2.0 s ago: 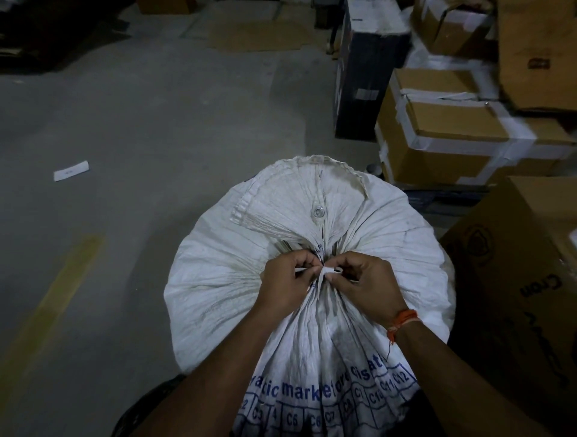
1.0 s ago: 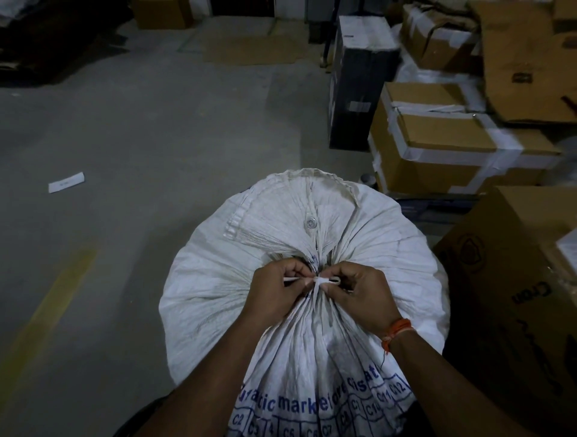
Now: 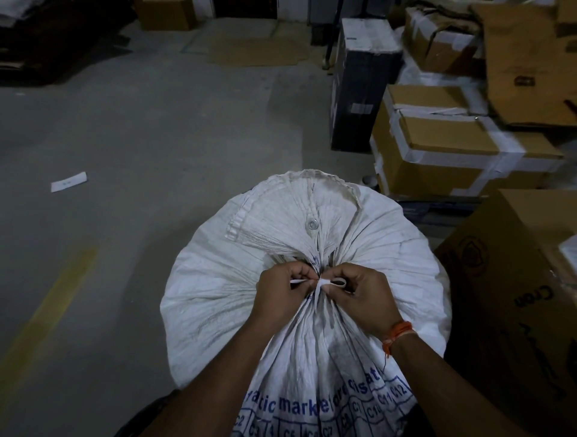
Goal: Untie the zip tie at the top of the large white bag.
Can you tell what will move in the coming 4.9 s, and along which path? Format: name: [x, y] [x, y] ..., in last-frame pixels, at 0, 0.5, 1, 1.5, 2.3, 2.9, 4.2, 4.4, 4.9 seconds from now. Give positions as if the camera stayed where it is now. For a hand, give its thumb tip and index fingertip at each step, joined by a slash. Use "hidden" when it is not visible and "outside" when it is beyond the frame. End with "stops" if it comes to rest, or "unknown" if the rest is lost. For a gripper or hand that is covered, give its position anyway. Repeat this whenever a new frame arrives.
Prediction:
right hand: [325, 286]/[324, 279] [326, 287]/[324, 280] [325, 287]/[324, 280] [325, 286]/[324, 280] [325, 286]/[324, 279] [324, 285]/[335, 281] [330, 285]/[334, 286] [332, 286]/[335, 288] [335, 288]/[338, 291]

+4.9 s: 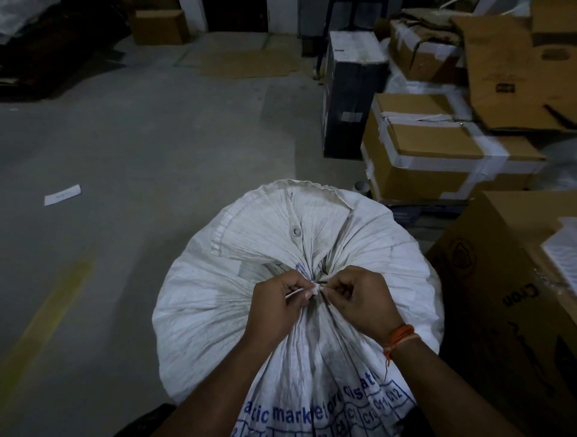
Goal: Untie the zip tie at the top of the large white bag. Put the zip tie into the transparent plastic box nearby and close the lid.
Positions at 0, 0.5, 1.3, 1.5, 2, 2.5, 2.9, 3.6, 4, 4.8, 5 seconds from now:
white zip tie: [316, 288] [315, 288] [313, 289] [314, 288] [317, 293] [313, 300] [369, 314] [540, 291] outside outside outside
transparent plastic box with lid: [562, 251] [562, 251] [562, 251] [562, 251] [562, 251] [562, 251] [562, 251] [562, 251] [562, 251] [562, 251] [514, 298]
left hand: [307, 292]/[312, 292] [306, 290]/[310, 288] [296, 276]/[304, 272] [299, 285]/[307, 279] [311, 291]/[310, 289] [290, 305]/[295, 303] [313, 305]/[324, 297] [412, 298]/[432, 291] outside outside outside
right hand: [326, 292]/[330, 295] [326, 292]/[332, 293] [324, 291]/[329, 296] [325, 290]/[328, 290] [318, 298]/[311, 284] [336, 296]/[333, 289] [408, 310]/[410, 315] outside outside outside outside

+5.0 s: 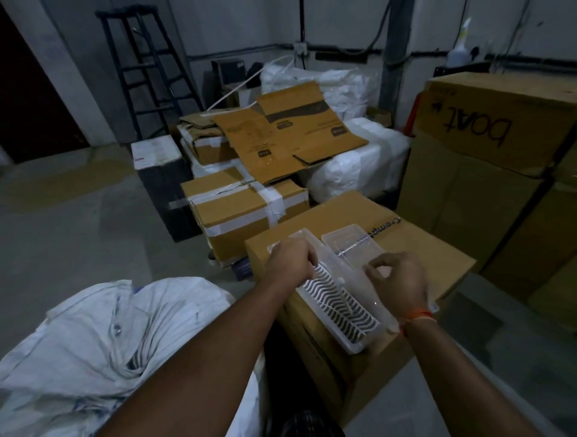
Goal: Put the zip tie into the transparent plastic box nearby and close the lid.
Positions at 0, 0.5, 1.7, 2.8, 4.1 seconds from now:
transparent plastic box with lid: [343, 287] [340, 283] [340, 275] [337, 283] [332, 286]
left hand: [307, 269]/[314, 266] [330, 262]/[322, 252] [300, 239]/[287, 220] [286, 256]/[274, 239] [305, 270]/[298, 260]
right hand: [364, 267]/[368, 269] [415, 312]/[423, 306] [403, 322]/[400, 307] [356, 329]/[362, 325] [354, 275]/[346, 267]

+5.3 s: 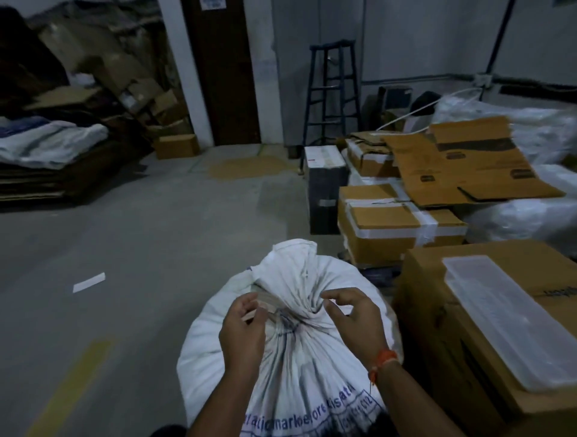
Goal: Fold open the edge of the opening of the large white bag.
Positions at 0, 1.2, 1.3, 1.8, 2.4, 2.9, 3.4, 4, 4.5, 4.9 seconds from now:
large white woven bag: [290, 347] [279, 331] [279, 329] [283, 330] [290, 364] [291, 369] [298, 361] [290, 366] [287, 374] [286, 375]
left hand: [262, 306]/[259, 296] [262, 312]/[254, 302] [270, 303]/[260, 295] [268, 294]/[262, 292] [275, 380]/[269, 361] [255, 365]/[251, 356] [245, 303]/[245, 300] [252, 321]/[251, 304] [257, 342]/[252, 319] [252, 352]/[247, 329]
right hand: [327, 302]/[323, 298] [289, 280]/[286, 264] [289, 280]/[286, 266] [308, 277]/[307, 270] [350, 373]/[347, 361] [342, 375]/[344, 366] [342, 378]/[341, 370] [347, 378]/[360, 382] [388, 393]/[396, 409] [341, 387]/[343, 377]

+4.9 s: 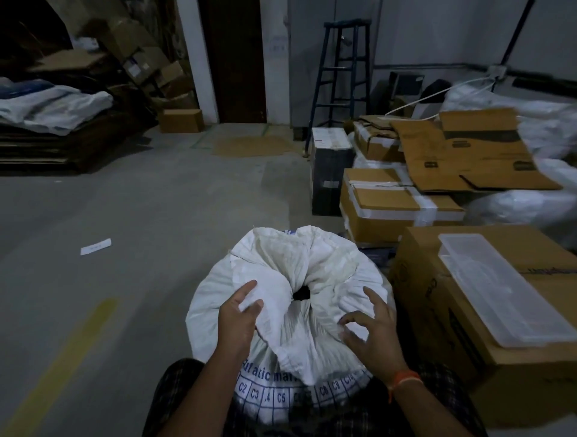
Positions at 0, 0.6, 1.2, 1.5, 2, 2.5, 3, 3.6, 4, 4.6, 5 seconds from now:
large white woven bag: [290, 323] [289, 322] [290, 325] [297, 322] [301, 321] [301, 308] [299, 287] [289, 291] [292, 315] [295, 325] [297, 315]
left hand: [260, 302]/[256, 282] [258, 307]/[254, 286] [258, 322]/[253, 297] [235, 338]/[224, 316] [220, 342]/[222, 328] [279, 249]/[273, 247] [235, 240]/[242, 238] [263, 302]/[259, 286] [238, 371]/[263, 341] [303, 388]/[313, 371] [273, 267]/[276, 264]
right hand: [338, 335]/[341, 326] [346, 324]/[322, 295] [358, 323]/[354, 305] [384, 332]/[384, 315] [395, 325]/[393, 309] [348, 272]/[349, 259] [335, 227]/[325, 226] [313, 310]/[310, 290] [339, 346]/[327, 346] [384, 364]/[359, 344] [356, 271]/[351, 269]

